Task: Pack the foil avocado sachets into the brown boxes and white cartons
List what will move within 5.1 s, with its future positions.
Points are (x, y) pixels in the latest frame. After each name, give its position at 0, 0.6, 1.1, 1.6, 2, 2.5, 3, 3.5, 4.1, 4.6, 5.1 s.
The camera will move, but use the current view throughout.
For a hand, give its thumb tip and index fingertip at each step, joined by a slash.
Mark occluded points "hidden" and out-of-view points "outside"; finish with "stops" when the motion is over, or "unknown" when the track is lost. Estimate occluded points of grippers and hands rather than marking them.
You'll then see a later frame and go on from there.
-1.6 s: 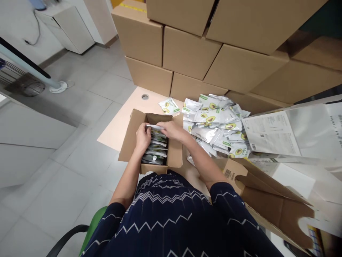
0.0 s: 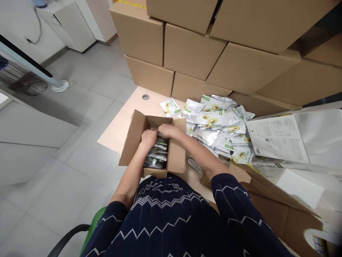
foil avocado sachet: (170, 108) (169, 107) (171, 99) (155, 123) (153, 132) (159, 132) (162, 134) (162, 132) (162, 132) (162, 132) hidden
foil avocado sachet: (209, 119) (209, 119) (209, 119) (209, 119) (209, 119) (209, 119) (209, 119) (211, 119) (211, 120) (204, 102) (152, 123)
right hand: (163, 135)/(162, 135) (169, 116)/(171, 106) (176, 104)/(175, 105) (165, 114)/(160, 111) (156, 133)/(156, 133) (159, 133)/(159, 134) (161, 130)/(159, 131) (197, 126)/(202, 116) (200, 123)/(200, 120) (219, 96)/(213, 94) (164, 120)/(159, 118)

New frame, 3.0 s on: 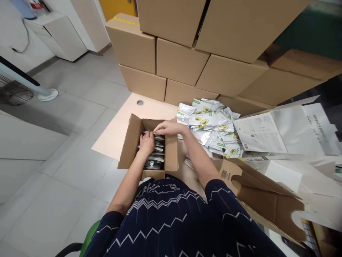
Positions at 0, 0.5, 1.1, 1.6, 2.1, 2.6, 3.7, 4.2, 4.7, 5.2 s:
foil avocado sachet: (202, 121) (203, 120) (203, 121) (195, 104) (149, 125) (149, 128) (157, 130) stops
right hand: (158, 132)/(155, 133) (191, 128)/(194, 118) (193, 125)/(193, 122) (207, 98)/(203, 97) (160, 122)/(156, 120) (157, 127)/(156, 127) (193, 130)/(196, 123) (190, 132)/(192, 126) (191, 132)/(193, 128) (194, 127)/(193, 126)

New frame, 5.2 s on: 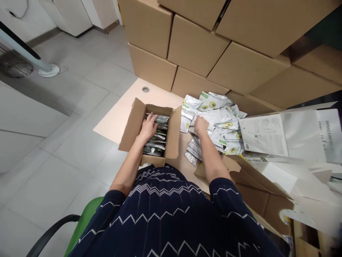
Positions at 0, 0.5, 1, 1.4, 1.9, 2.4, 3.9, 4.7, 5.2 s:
foil avocado sachet: (211, 118) (211, 118) (208, 120) (209, 97) (164, 110) (157, 104) (158, 115) (158, 115) hidden
left hand: (156, 124)/(157, 115) (157, 124)/(158, 117) (157, 124)/(158, 117) (156, 119)/(156, 113) (156, 116)/(153, 116) (152, 120)/(150, 112) (136, 149)/(133, 142) (112, 128)/(102, 125) (130, 142)/(135, 137)
right hand: (198, 120)/(197, 119) (193, 128)/(199, 118) (190, 127)/(192, 126) (211, 97)/(205, 95) (173, 115)/(167, 108) (166, 105)/(163, 106) (174, 111)/(175, 105) (176, 137)/(168, 124) (178, 136)/(164, 128)

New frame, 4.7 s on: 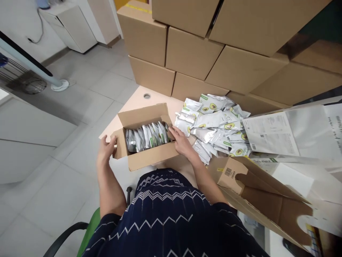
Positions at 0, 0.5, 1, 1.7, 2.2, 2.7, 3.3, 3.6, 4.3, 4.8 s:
small brown cardboard box: (148, 137) (149, 135) (148, 132) (148, 134) (146, 120) (154, 87) (160, 83) (153, 89) stops
white folding carton: (291, 133) (291, 133) (291, 133) (291, 133) (291, 133) (291, 133) (291, 133) (291, 133) (178, 104) (161, 132)
left hand: (116, 135)/(106, 133) (133, 148)/(138, 142) (130, 146)/(127, 138) (132, 143)/(132, 133) (135, 138)/(131, 119) (157, 107)/(158, 94) (158, 99)/(159, 87) (157, 109)/(156, 98) (147, 122)/(148, 117) (148, 142)/(150, 140)
right hand: (178, 141)/(169, 128) (180, 140)/(166, 133) (174, 135)/(170, 132) (169, 134)/(165, 122) (160, 136)/(164, 115) (155, 105)/(165, 91) (211, 100)/(218, 94) (340, 97)/outside (187, 122)/(182, 125) (174, 153)/(166, 152)

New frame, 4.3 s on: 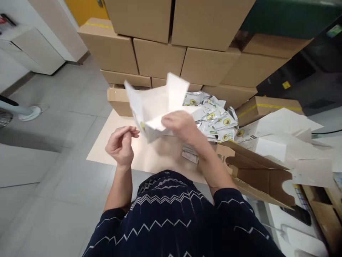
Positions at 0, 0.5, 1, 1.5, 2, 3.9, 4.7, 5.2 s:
white folding carton: (158, 109) (150, 138) (142, 136) (140, 142) (144, 141) (149, 142) (151, 138) (149, 137)
foil avocado sachet: hidden (194, 115) (194, 115) (194, 115) (194, 115) hidden (144, 150) (148, 154)
left hand: (129, 133)/(129, 127) (138, 151)/(140, 149) (136, 159)/(136, 149) (139, 165)/(135, 152) (127, 146)/(131, 140) (149, 164)/(145, 154) (151, 160)/(143, 155) (150, 160)/(146, 147)
right hand: (168, 123)/(165, 127) (167, 155)/(158, 156) (156, 142)/(147, 138) (158, 144)/(154, 142) (158, 129)/(154, 119) unknown

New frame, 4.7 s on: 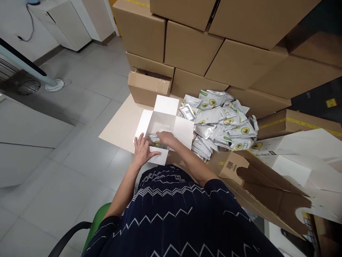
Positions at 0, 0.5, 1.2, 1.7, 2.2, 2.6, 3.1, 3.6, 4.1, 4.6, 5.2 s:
foil avocado sachet: (155, 139) (159, 144) (163, 146) hidden hidden hidden hidden hidden hidden hidden hidden
foil avocado sachet: (209, 116) (209, 116) (211, 115) (207, 102) (160, 135) (157, 139) (163, 143) stops
foil avocado sachet: hidden hidden hidden hidden (208, 114) (208, 114) (208, 114) (208, 114) (203, 111) (163, 118) (156, 135)
left hand: (159, 151)/(152, 144) (159, 150)/(157, 137) (160, 149)/(159, 147) (160, 148)/(161, 148) (161, 149)/(161, 149) (161, 150)/(162, 149) (161, 149)/(159, 146) stops
right hand: (157, 142)/(157, 138) (154, 145)/(156, 147) (213, 121)/(218, 120) (212, 106)/(209, 104) (168, 136)/(164, 135) (161, 138)/(158, 138) (160, 145)/(158, 143) (212, 113)/(217, 111) (207, 113)/(208, 111) (171, 120)/(165, 118) (165, 139)/(160, 139)

